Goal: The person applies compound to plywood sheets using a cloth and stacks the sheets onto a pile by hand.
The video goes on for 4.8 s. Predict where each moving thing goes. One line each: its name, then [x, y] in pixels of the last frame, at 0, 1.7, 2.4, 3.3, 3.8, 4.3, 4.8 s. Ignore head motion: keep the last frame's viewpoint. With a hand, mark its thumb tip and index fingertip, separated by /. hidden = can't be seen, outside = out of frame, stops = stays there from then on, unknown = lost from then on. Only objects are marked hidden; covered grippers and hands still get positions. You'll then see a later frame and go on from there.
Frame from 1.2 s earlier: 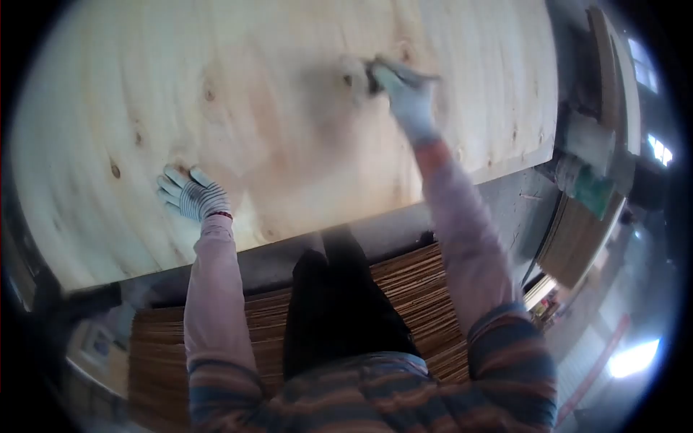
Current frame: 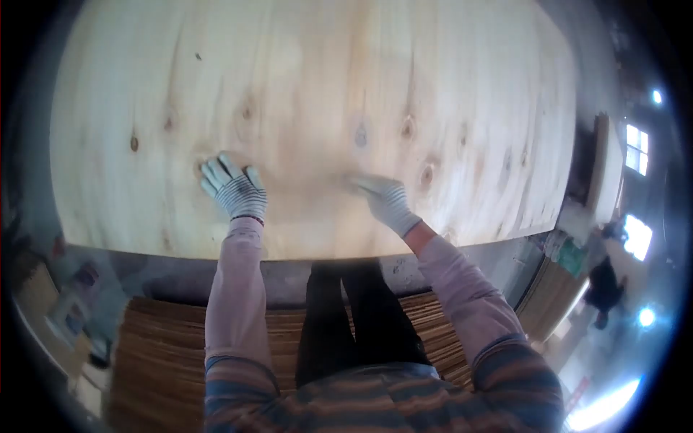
putty scraper with compound: [357, 183] [220, 264] [120, 201] [68, 184] [61, 189] [82, 233] [69, 302]
left hand: [238, 164]/[218, 149] [138, 212]/[122, 199] [80, 189]/[72, 174] [55, 172]/[54, 171] [57, 188]/[62, 186] [58, 186]/[63, 185] [54, 202]/[56, 197]
right hand: [360, 180]/[349, 172] [221, 261]/[221, 249] [118, 202]/[119, 193] [69, 189]/[66, 183] [60, 184]/[63, 178] [83, 242]/[78, 232] [68, 307]/[71, 301]

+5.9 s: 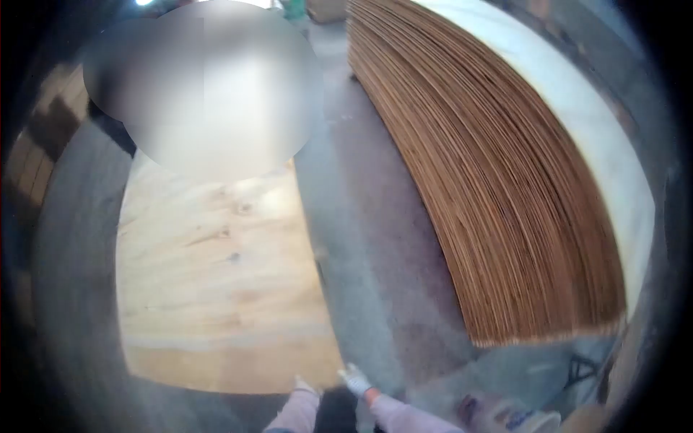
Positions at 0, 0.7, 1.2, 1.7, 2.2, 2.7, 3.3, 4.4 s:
pale knotty plywood sheet: [217, 222] [212, 164] [231, 138] [229, 136] [213, 159] [183, 166] [348, 115] [631, 112]
left hand: [302, 369]/[314, 368] [316, 376]/[335, 373] [367, 380]/[366, 382] [339, 406]/[343, 409] [292, 419]/[292, 426] [225, 385]/[238, 371] [272, 403]/[275, 386] [586, 288]/[575, 292]
right hand: [341, 373]/[348, 367] [343, 372]/[356, 371] [413, 288]/[417, 289] [409, 278]/[415, 285] [417, 283]/[423, 280] [531, 282]/[530, 285] [522, 295]/[520, 297] [588, 306]/[585, 318]

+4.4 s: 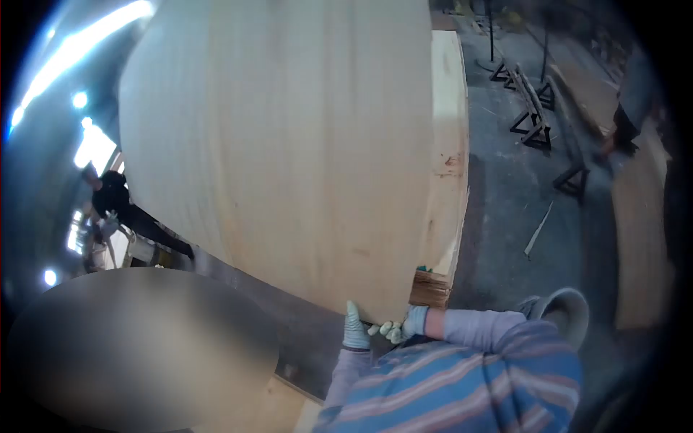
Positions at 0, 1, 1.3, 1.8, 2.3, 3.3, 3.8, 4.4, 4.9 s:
putty scraper with compound: hidden [553, 342] [547, 338] [556, 321] [568, 295] [331, 99] [251, 162] [278, 158] [210, 199]
pale knotty plywood sheet: [254, 141] [365, 137] [346, 126] [349, 195] [282, 153] stops
left hand: [348, 302]/[364, 296] [340, 250]/[321, 236] [321, 244]/[303, 236] [350, 239]/[334, 239] [375, 241]/[359, 256] [227, 193]/[225, 182] [228, 198]/[226, 185] [201, 186]/[199, 178] [195, 190]/[196, 180]
right hand: [379, 297]/[368, 320] [550, 346]/[550, 342] [541, 345]/[541, 343] [531, 328]/[531, 324] [576, 287]/[569, 279] [327, 87]/[337, 84] [253, 163]/[251, 159] [274, 152]/[283, 148] [208, 191]/[214, 189]

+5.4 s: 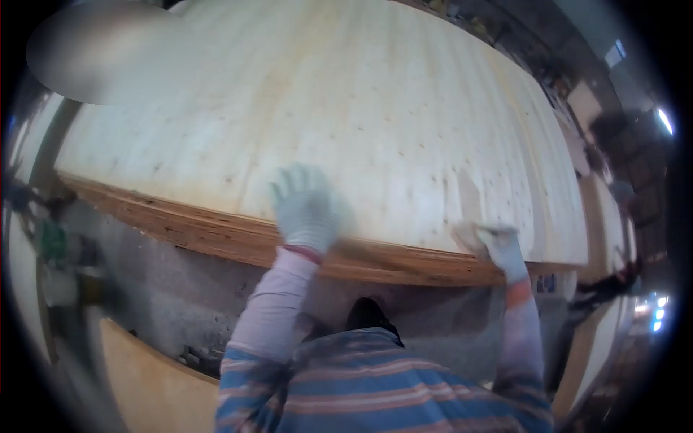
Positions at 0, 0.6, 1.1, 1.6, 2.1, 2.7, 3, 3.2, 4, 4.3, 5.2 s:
putty scraper with compound: [474, 235] [321, 44] [267, 116] [245, 136] [194, 186] [129, 163] [83, 122] [111, 65] [66, 143] [55, 160] [71, 101]
left hand: [331, 195]/[313, 164] [179, 165]/[169, 144] [180, 169]/[174, 145] [108, 160]/[105, 146] [108, 158]/[105, 144] [80, 160]/[79, 147] [64, 159]/[68, 151] [62, 157]/[63, 148] [53, 160]/[50, 147] [62, 155]/[65, 147] [62, 153]/[68, 148]
right hand: [480, 234]/[477, 226] [330, 29]/[329, 33] [269, 114]/[266, 109] [251, 118]/[256, 115] [195, 185]/[200, 177] [127, 160]/[133, 156] [83, 110]/[86, 110] [112, 54]/[112, 55] [65, 144]/[67, 140] [54, 154]/[58, 154] [71, 96]/[74, 95]

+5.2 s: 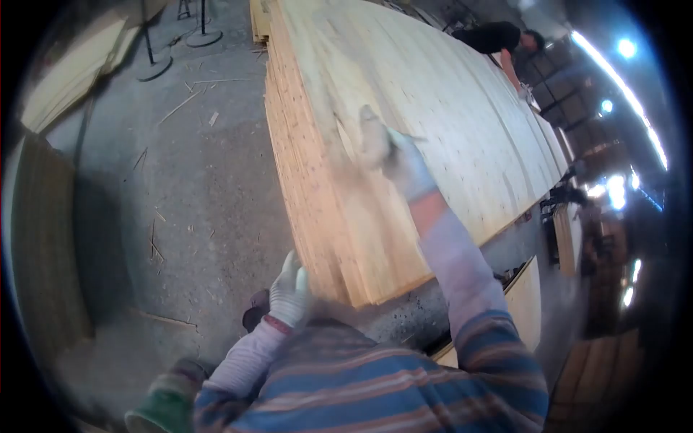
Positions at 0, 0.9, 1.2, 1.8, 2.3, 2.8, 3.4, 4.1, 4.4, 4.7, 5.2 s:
putty scraper with compound: [378, 139] [432, 428] outside [404, 414] [430, 384] [455, 413] [444, 380] [441, 379] [474, 346] [475, 348] [493, 321]
left hand: [305, 271]/[294, 252] [379, 375]/[380, 368] [405, 387]/[407, 383] [433, 371]/[441, 380] [435, 376]/[442, 381] [466, 377]/[471, 376] [464, 377]/[470, 375] [472, 358]/[477, 359] [473, 357]/[476, 360] [500, 326]/[502, 328] [503, 322]/[506, 323]
right hand: [384, 126]/[374, 124] [438, 432]/[438, 420] outside [402, 420]/[400, 420] [429, 382]/[429, 388] [455, 418]/[454, 417] [444, 377]/[446, 380] [442, 380]/[440, 380] [474, 343]/[474, 348] [476, 351]/[472, 352] [493, 318]/[493, 323]

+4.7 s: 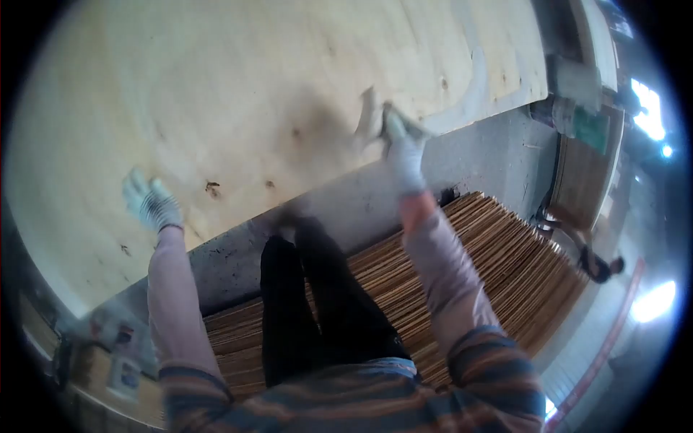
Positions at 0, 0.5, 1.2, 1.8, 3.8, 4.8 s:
putty scraper with compound: [376, 119] [245, 201] [202, 224] [100, 21] [82, 308] [57, 290]
left hand: [163, 172]/[143, 163] [148, 186]/[127, 182] [112, 197]/[96, 188] [70, 166]/[58, 166] [56, 288]/[51, 289] [47, 278]/[50, 279]
right hand: [385, 113]/[382, 106] [257, 217]/[252, 197] [209, 227]/[197, 219] [94, 15]/[100, 13] [88, 312]/[79, 306] [61, 294]/[55, 290]

